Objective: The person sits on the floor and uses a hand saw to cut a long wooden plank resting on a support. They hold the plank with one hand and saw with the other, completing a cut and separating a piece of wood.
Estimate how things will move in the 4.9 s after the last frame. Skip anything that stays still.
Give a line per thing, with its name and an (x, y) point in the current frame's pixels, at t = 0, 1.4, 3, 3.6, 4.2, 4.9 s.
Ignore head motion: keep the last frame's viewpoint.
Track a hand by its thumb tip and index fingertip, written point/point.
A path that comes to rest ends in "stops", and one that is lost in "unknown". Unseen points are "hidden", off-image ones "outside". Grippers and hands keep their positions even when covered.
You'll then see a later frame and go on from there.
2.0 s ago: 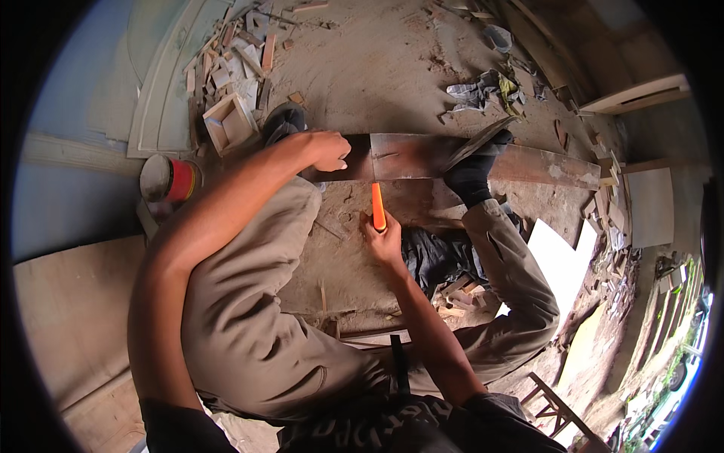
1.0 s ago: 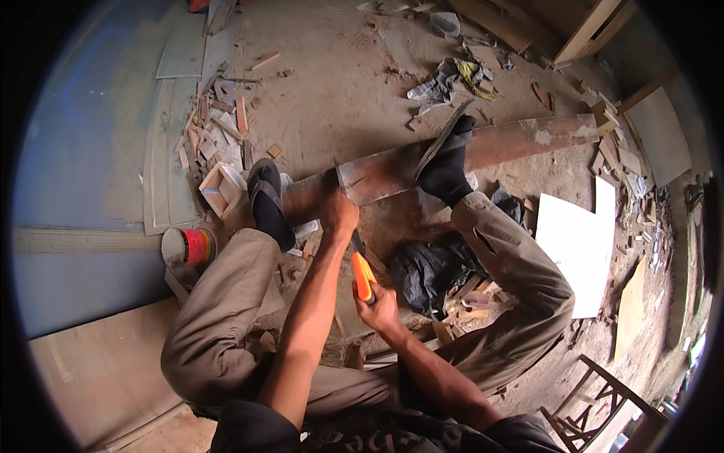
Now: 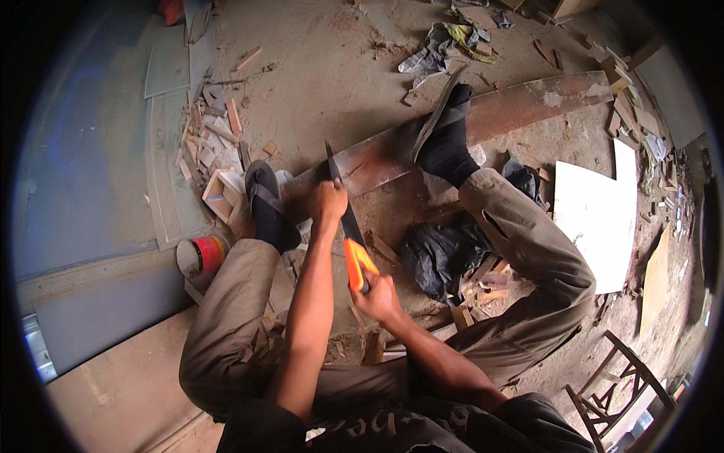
hand saw with orange handle: (351, 232) (360, 248) (334, 224) (343, 208) (347, 237) (346, 196)
left hand: (339, 184)/(334, 195) (349, 185)/(344, 194) (333, 176)/(324, 158) (352, 189)/(330, 162) (331, 192)/(323, 169) (295, 131)/(293, 125)
right hand: (353, 288)/(359, 283) (351, 302)/(356, 295) (342, 251)/(351, 235) (354, 248)/(358, 235) (352, 267)/(361, 260) (353, 232)/(361, 225)

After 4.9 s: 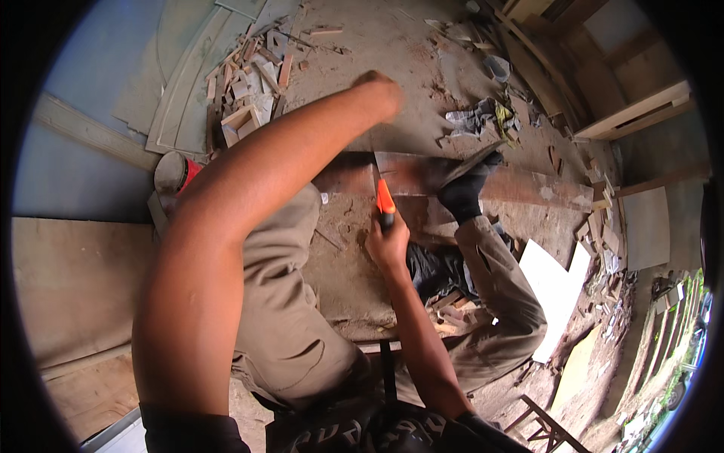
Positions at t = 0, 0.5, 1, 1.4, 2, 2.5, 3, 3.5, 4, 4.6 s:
hand saw with orange handle: (381, 183) (379, 194) (383, 218) (382, 184) (368, 188) (373, 256) (377, 209) (375, 173) (369, 275) (373, 216)
left hand: (374, 108)/(371, 103) (355, 124)/(352, 118) (352, 118)/(346, 111) (370, 124)/(367, 118) (364, 128)/(358, 120) (352, 137)/(348, 128) (346, 131)/(339, 124) (351, 137)/(347, 130) (340, 151)/(337, 143) (346, 139)/(341, 131)
right hand: (373, 216)/(380, 214) (374, 227)/(378, 222) (374, 255)/(377, 248) (376, 220)/(378, 218) (352, 211)/(359, 226) (362, 291)/(368, 301) (360, 247)/(369, 261) (362, 203)/(367, 214) (357, 311)/(365, 318) (366, 255)/(372, 263)

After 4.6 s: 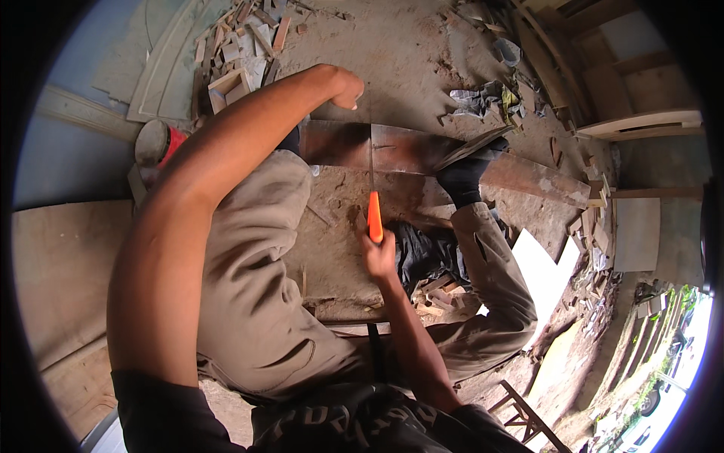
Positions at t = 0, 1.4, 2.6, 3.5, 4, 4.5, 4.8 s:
hand saw with orange handle: (373, 195) (371, 165) (358, 209) (476, 214) stops
left hand: (351, 110)/(346, 101) (367, 124)/(362, 115) (326, 98)/(325, 90) (340, 128)/(344, 112) (362, 176)/(354, 168) (378, 156)/(368, 144) (379, 154)/(368, 139)
right hand: (363, 236)/(369, 245) (357, 193)/(360, 203) (336, 260)/(344, 263) (459, 262)/(467, 274) (457, 258)/(463, 269) stops

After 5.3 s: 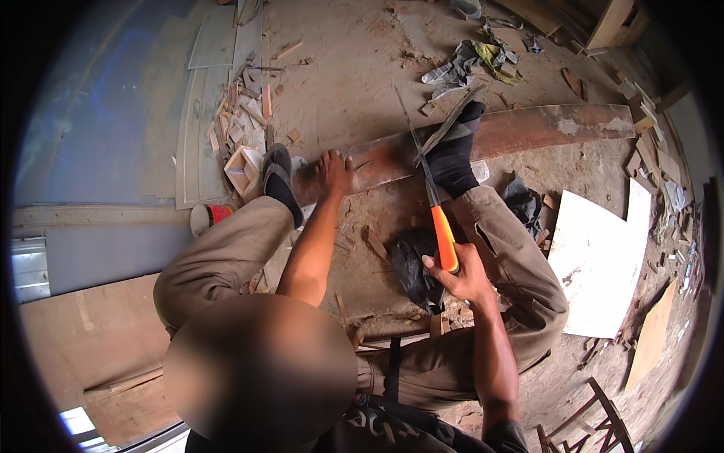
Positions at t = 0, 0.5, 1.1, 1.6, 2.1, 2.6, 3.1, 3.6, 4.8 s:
hand saw with orange handle: (436, 204) (430, 211) (382, 248) (368, 244) (347, 239) (346, 253) (344, 180) (343, 202) (343, 185)
long reddish-brown wooden plank: (400, 156) (400, 156) (397, 156) (411, 151) stops
left hand: (352, 158)/(335, 151) (343, 187)/(331, 150) (341, 177)/(329, 150) (348, 176)/(334, 150) (353, 172)/(341, 151) (351, 172)/(342, 154) (346, 169)/(345, 154) (348, 170)/(343, 154) (353, 175)/(343, 152)
right hand: (425, 262)/(441, 268) (421, 263)/(440, 270) (378, 296)/(398, 307) (368, 279)/(375, 294) (347, 269)/(357, 279) (346, 283)/(360, 301) (342, 195)/(349, 207) (341, 223)/(350, 234) (344, 209)/(352, 221)

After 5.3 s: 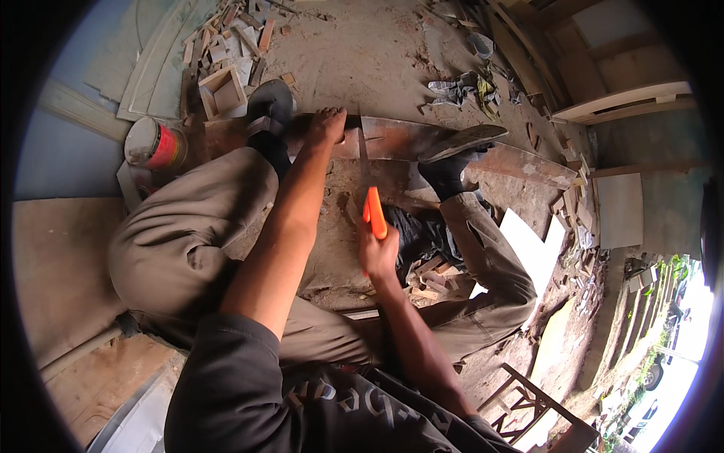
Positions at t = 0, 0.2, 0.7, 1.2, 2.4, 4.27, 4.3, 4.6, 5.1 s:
hand saw with orange handle: (370, 193) (375, 126) (357, 168) (362, 199) (366, 167) (368, 133) (365, 134) (366, 218) (363, 166)
right hand: (361, 217)/(364, 230) (367, 142)/(371, 156) (347, 190)/(351, 203) (355, 224)/(357, 236) (355, 194)/(361, 208) (361, 154)/(364, 168) (359, 156)/(362, 169) (358, 248)/(361, 260) (354, 193)/(356, 206)

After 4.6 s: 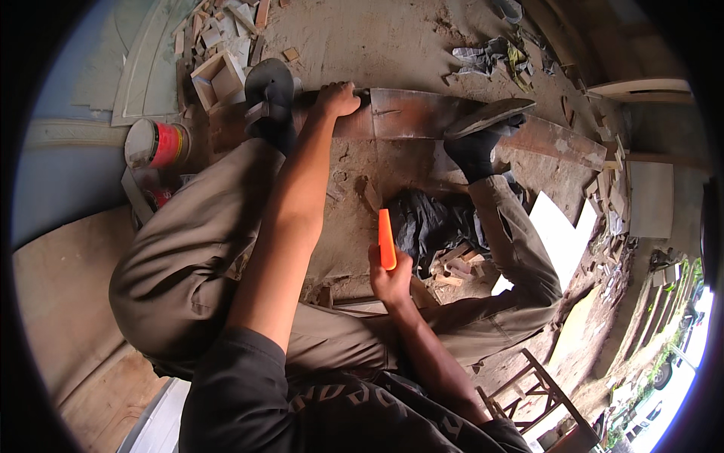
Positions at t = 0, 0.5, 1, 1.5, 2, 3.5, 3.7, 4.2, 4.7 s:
hand saw with orange handle: (384, 211) (378, 152) (379, 108) (403, 193) (454, 196) (438, 190) (430, 184) (398, 161) (397, 164)
long reddish-brown wooden plank: (414, 114) (413, 116) (421, 113) (409, 103) (409, 103) (394, 120) (397, 128) (414, 118) (422, 124)
left hand: (356, 100)/(350, 87) (349, 101)/(345, 88) (351, 106)/(353, 90) (344, 123)/(339, 110) (355, 48)/(350, 44) (320, 168)/(318, 120) (328, 168)/(327, 113) (332, 144)/(333, 90) (351, 98)/(343, 101)
right hand: (374, 245)/(379, 257) (368, 183)/(371, 197) (374, 131)/(381, 145) (383, 225)/(383, 232) (432, 239)/(430, 244) (419, 218)/(406, 237) (405, 209)/(399, 232) (388, 197)/(388, 216) (394, 204)/(401, 223)

